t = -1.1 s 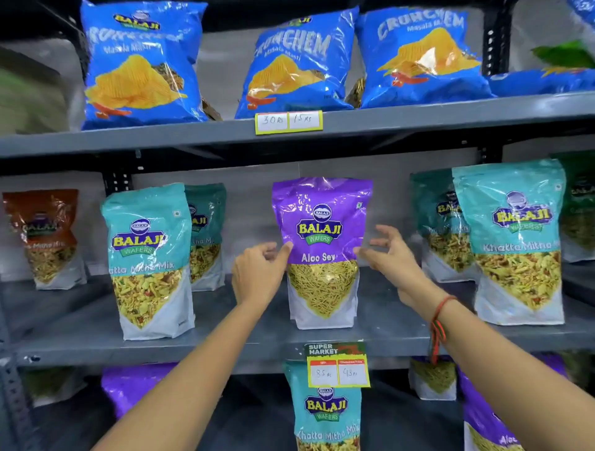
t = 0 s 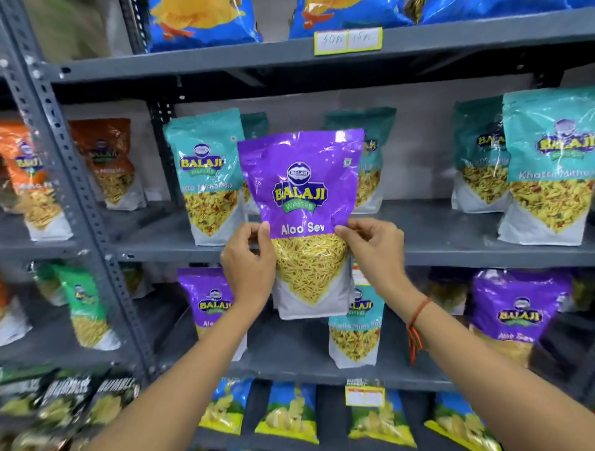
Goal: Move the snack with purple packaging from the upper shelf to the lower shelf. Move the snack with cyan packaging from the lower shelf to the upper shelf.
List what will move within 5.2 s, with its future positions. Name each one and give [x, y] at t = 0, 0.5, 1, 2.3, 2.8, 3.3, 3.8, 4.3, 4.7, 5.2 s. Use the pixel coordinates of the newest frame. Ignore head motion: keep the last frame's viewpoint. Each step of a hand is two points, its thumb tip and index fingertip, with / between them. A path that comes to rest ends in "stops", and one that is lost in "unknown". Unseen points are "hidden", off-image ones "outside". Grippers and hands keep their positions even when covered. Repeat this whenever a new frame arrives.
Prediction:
purple Balaji Aloo Sev pouch: [304, 226] [280, 321] [284, 318] stops
cyan Balaji Khatta Mitha Mix pouch: [358, 321] [358, 321] [358, 321] [357, 319] [377, 347] [383, 295] [357, 176] [345, 183] [344, 183] [356, 180]
left hand: [261, 224]/[265, 236] [248, 324]/[250, 334] [260, 320]/[262, 326] [335, 317]/[337, 320] [348, 346]/[353, 361] [342, 288]/[344, 304] [323, 162]/[323, 180] [316, 170]/[316, 180] [334, 238]/[313, 215] [350, 238]/[335, 220]
right hand: [337, 226]/[339, 227] [302, 322]/[306, 328] [305, 322]/[306, 329] [378, 314]/[375, 321] [403, 340]/[415, 364] [421, 284]/[423, 298] [393, 162]/[394, 180] [376, 171]/[371, 178] [351, 240]/[358, 211] [364, 238]/[368, 207]

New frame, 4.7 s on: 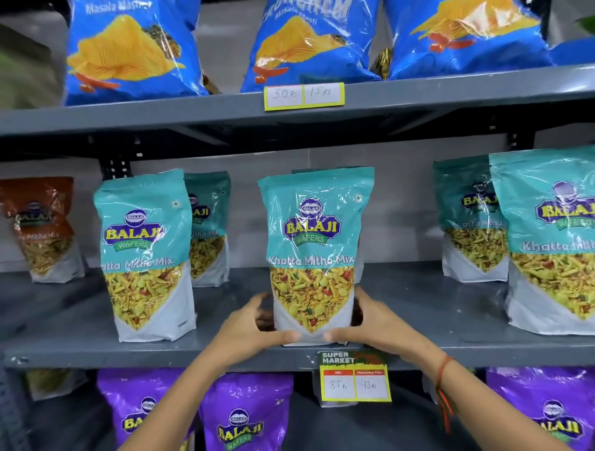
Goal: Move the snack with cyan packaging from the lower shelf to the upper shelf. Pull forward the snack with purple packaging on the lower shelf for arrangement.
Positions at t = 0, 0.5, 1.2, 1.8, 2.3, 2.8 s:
purple Balaji Aloo Sev pouch: [244, 431] [244, 431] [244, 431] [244, 431] [245, 441] [286, 428]
cyan Balaji Khatta Mitha Mix pouch: [313, 256] [329, 250] [338, 249] stops
left hand: [300, 337]/[277, 296] [322, 332]/[305, 302] [323, 326]/[287, 285] [216, 429]/[203, 414] outside outside
right hand: [323, 337]/[332, 292] [340, 332]/[344, 285] [346, 317]/[370, 269] [272, 439]/[282, 423] outside outside/[305, 442]

